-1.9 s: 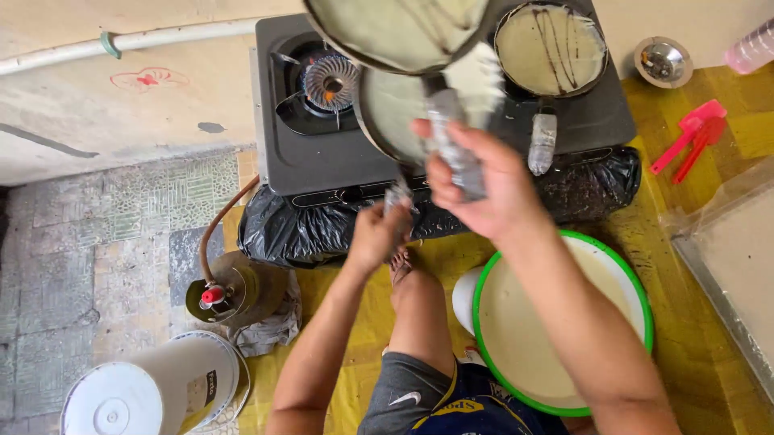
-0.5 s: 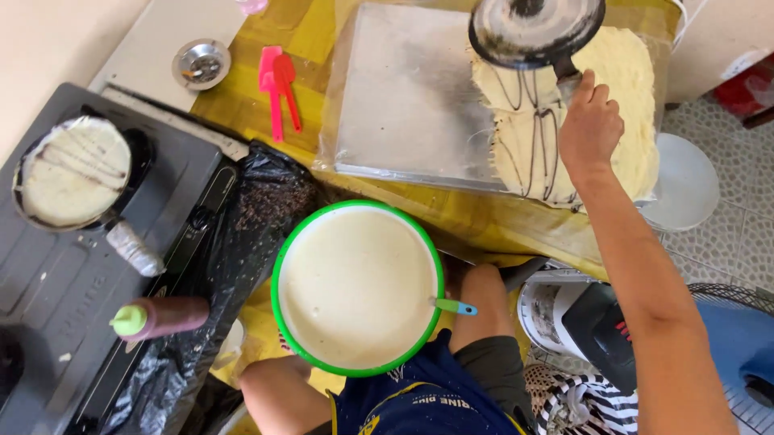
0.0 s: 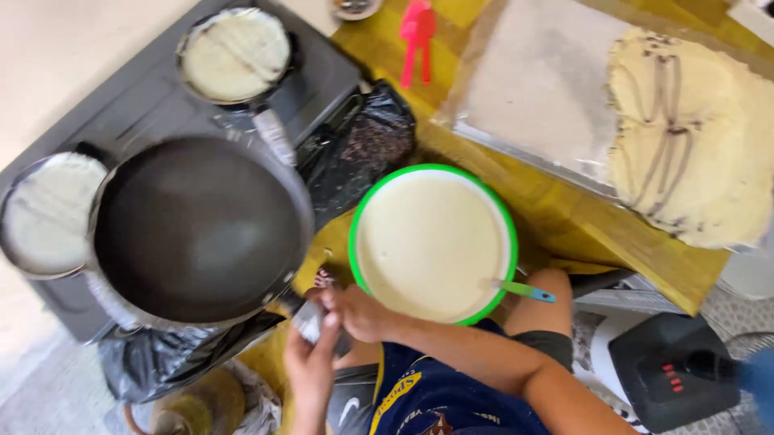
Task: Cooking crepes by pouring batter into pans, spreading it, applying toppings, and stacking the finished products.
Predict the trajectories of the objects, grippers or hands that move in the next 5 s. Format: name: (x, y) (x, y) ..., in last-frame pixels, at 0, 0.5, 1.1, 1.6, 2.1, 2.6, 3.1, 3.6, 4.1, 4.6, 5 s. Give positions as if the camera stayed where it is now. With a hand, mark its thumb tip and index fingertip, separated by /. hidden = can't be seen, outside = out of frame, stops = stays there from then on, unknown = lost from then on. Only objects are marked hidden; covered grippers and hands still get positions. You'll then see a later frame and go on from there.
small black frying pan with wrapped handle: (200, 232) (209, 311) (434, 255) (301, 231) (158, 301) (396, 244) (405, 232) (387, 223) (388, 224) (439, 255) (452, 253)
chocolate squeeze bottle with green cap: (274, 212) (311, 202) (510, 301) (420, 209) (269, 211) stops
ladle with green and blue handle: (513, 288) (513, 288) (513, 288) (513, 288) (513, 288) (504, 275) (526, 263) (463, 247) (457, 244) (481, 249) (516, 247)
left hand: (332, 318)/(324, 304) (281, 402)/(288, 420) (424, 341)/(419, 348) (344, 345)/(333, 354) (276, 390)/(273, 397) (382, 331)/(366, 353) (374, 303)/(353, 315) (377, 286)/(372, 309) (396, 310)/(407, 324) (415, 299)/(411, 324) (423, 334)/(413, 347)
right hand: (330, 305)/(307, 303) (278, 224)/(308, 186) (485, 328)/(478, 274) (404, 232)/(420, 171) (283, 252)/(299, 192) (521, 277)/(519, 279) (585, 278)/(581, 263) (536, 282)/(522, 259) (539, 281)/(523, 257) (545, 293)/(544, 265) (567, 296)/(572, 269)

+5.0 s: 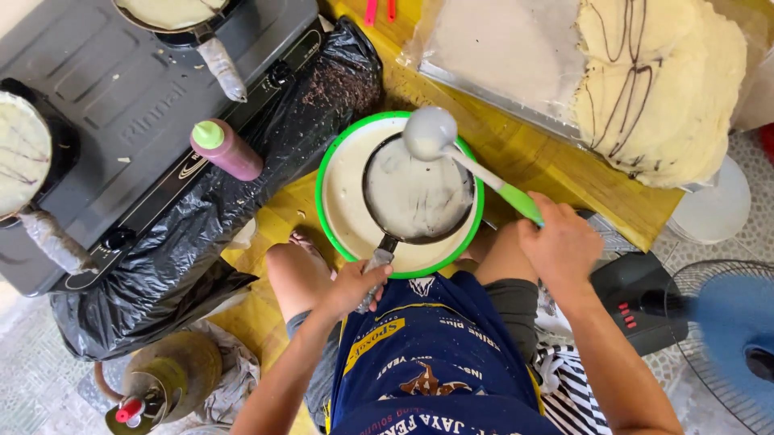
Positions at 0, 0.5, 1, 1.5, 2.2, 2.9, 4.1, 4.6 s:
small black frying pan with wrapped handle: (418, 187) (400, 175) (377, 166) (410, 174) (364, 167) (400, 182) (302, 55) outside
small black frying pan with wrapped handle: (175, 8) (175, 8) (175, 8) (175, 8) (175, 8) (175, 8) outside (444, 37)
ladle with green and blue handle: (478, 170) (475, 179) (482, 214) (480, 146) (499, 205) (471, 231) (476, 245) (476, 245)
left hand: (391, 267)/(382, 282) (380, 262)/(374, 277) (340, 259)/(311, 269) (376, 255)/(373, 271) (343, 265)/(310, 279) (355, 255)/(332, 266) (311, 145)/(320, 174) (224, 38)/(246, 58)
right hand: (528, 221)/(533, 194) (536, 225)/(535, 204) (520, 241)/(520, 228) (542, 200)/(521, 178) (548, 240)/(541, 240) (506, 255)/(504, 245) (193, 2)/(199, 21) (507, 139)/(478, 132)

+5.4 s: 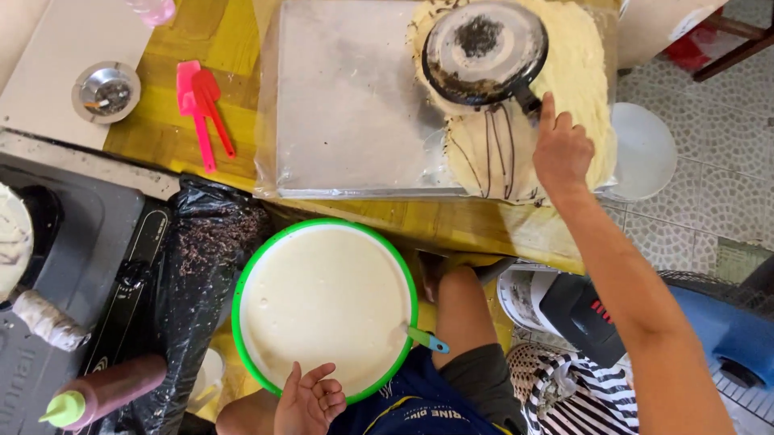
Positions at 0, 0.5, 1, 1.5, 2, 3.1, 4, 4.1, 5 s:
small black frying pan with wrapped handle: (485, 52) (198, 186) outside (238, 388) (298, 366) outside (253, 365) (243, 387) (241, 340)
chocolate squeeze bottle with green cap: (109, 391) (109, 391) (97, 390) (325, 399) (385, 353) hidden (103, 407) stops
ladle with green and blue handle: (418, 336) (418, 336) (418, 336) (418, 336) (418, 336) hidden (396, 314) (387, 320) (288, 368)
left hand: (295, 365)/(333, 368) (333, 347)/(297, 301) outside outside outside outside (276, 420)/(260, 434) (272, 418)/outside (303, 403)/(330, 403)
right hand: (554, 140)/(551, 94) (354, 253)/(343, 281) outside/(93, 356) outside/(293, 379) (353, 385)/(364, 323) (341, 335)/(342, 302) (457, 312)/(457, 291) (450, 318)/(446, 290) (390, 356)/(361, 349)

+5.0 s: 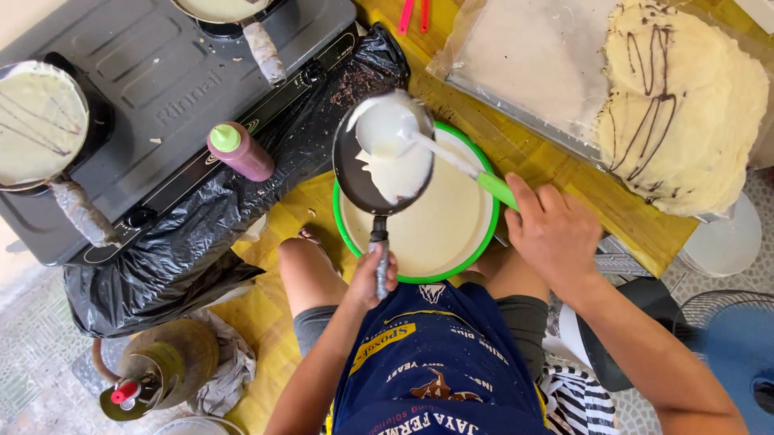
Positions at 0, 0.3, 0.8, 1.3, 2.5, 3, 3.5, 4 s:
small black frying pan with wrapped handle: (31, 124) (31, 124) (31, 124) (31, 124) (31, 124) (31, 124) (31, 124) (50, 131)
small black frying pan with wrapped handle: (383, 153) (410, 132) (435, 187) (457, 176) (407, 179) (425, 187) (386, 186) (370, 167)
ladle with green and blue handle: (457, 161) (462, 191) (473, 184) (505, 176) (492, 234) (484, 249) (472, 253) (488, 259)
left hand: (380, 245)/(394, 261) (397, 225)/(404, 245) (404, 236)/(391, 258) (412, 257)/(409, 274) (357, 258)/(330, 264) (369, 252)/(349, 262) (377, 260)/(370, 282) (353, 271)/(356, 282)
right hand: (524, 205)/(511, 183) (536, 235)/(521, 211) (515, 227)/(519, 205) (555, 231)/(558, 206) (526, 263)/(523, 248) (507, 263)/(499, 252) (466, 263)/(475, 240) (54, 209)/(63, 223)

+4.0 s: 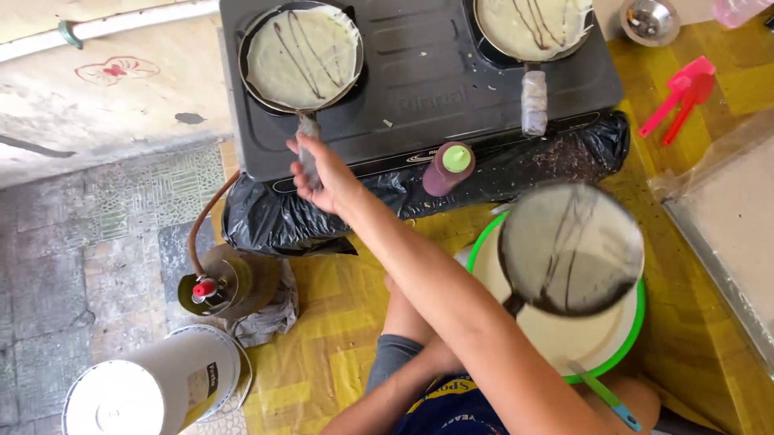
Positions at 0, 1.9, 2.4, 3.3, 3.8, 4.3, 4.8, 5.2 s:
small black frying pan with wrapped handle: (302, 58) outside (655, 136) (456, 215) (586, 305) (513, 220) (397, 170) (556, 241)
small black frying pan with wrapped handle: (571, 250) hidden (298, 56) stops
chocolate squeeze bottle with green cap: (447, 170) (447, 170) (447, 170) (588, 279) (673, 426) (678, 293) (487, 158) (472, 160)
left hand: (485, 327)/(483, 339) (384, 308)/(391, 302) (602, 335)/(592, 277) (434, 322)/(423, 333) (521, 373)/(505, 364) (471, 330)/(455, 349) (399, 294)/(376, 312) (495, 333)/(466, 334)
right hand: (298, 136)/(285, 144) outside (655, 285)/(624, 294) (546, 283)/(588, 239) (624, 421)/(640, 368) (641, 294)/(685, 257) (464, 175)/(499, 142) (683, 246)/(724, 229)

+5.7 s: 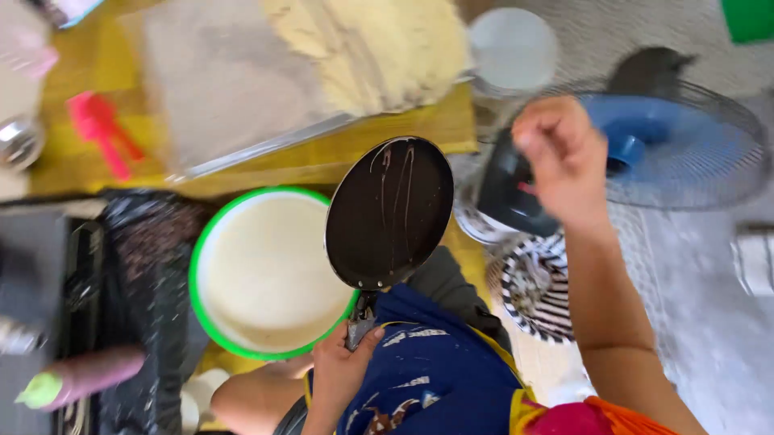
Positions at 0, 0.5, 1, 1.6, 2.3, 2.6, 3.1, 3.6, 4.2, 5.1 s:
small black frying pan with wrapped handle: (389, 213) (502, 246) (344, 227) (237, 325) (223, 290) (185, 305) (192, 290) (246, 276) (282, 249) (241, 284)
ladle with green and blue handle: (365, 256) (365, 256) (356, 246) (346, 236) (290, 249) (247, 254) (226, 264) (270, 244) (294, 212) (350, 251)
left hand: (379, 330)/(356, 352) (438, 330)/(418, 326) (354, 342)/(346, 359) (287, 401)/(295, 425) (253, 361)/(262, 379) (227, 365)/(248, 377) (271, 349)/(290, 350) (257, 333)/(279, 348) (318, 335)/(329, 343) (246, 366)/(245, 389)
right hand: (525, 127)/(523, 134) (626, 194)/(612, 194) (500, 235)/(498, 219) (356, 233)/(354, 232) (346, 240)/(325, 224) (315, 237)/(278, 239) (298, 248)/(261, 252) (336, 244)/(308, 232) (367, 224)/(337, 205) (375, 246)/(380, 247)

